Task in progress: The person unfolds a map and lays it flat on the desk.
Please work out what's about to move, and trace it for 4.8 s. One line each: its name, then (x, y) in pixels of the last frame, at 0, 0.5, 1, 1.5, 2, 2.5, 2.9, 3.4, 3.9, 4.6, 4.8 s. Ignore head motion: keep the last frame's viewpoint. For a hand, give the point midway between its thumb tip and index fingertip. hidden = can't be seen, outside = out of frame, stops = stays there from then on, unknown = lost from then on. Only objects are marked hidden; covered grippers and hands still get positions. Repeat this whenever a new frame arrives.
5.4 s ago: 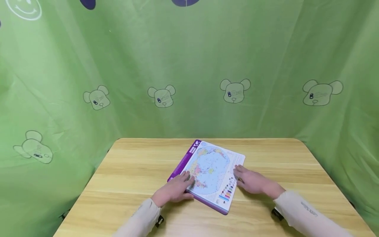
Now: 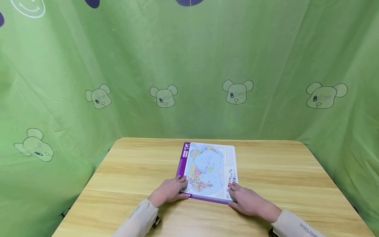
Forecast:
right hand: (237, 195) (237, 192) (237, 190) (237, 187) stops

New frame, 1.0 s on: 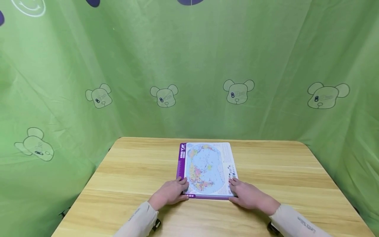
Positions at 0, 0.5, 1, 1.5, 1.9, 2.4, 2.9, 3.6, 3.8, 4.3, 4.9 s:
left hand: (198, 189) (198, 189) (198, 186) (198, 185) (198, 185) (197, 184) (195, 185) (191, 185) unknown

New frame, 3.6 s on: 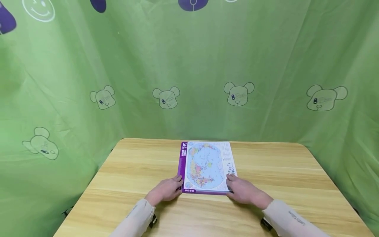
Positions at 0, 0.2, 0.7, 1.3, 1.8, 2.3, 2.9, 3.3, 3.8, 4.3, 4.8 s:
purple-edged folding world map: (207, 167) (207, 167) (207, 167) (207, 167) (207, 167) (207, 166) (208, 165) (208, 165) (209, 164) (212, 162) (214, 161)
right hand: (235, 186) (230, 187) (217, 185) (207, 186) (204, 186) (204, 185) (206, 184) (208, 178) (212, 173) (216, 170) (222, 168)

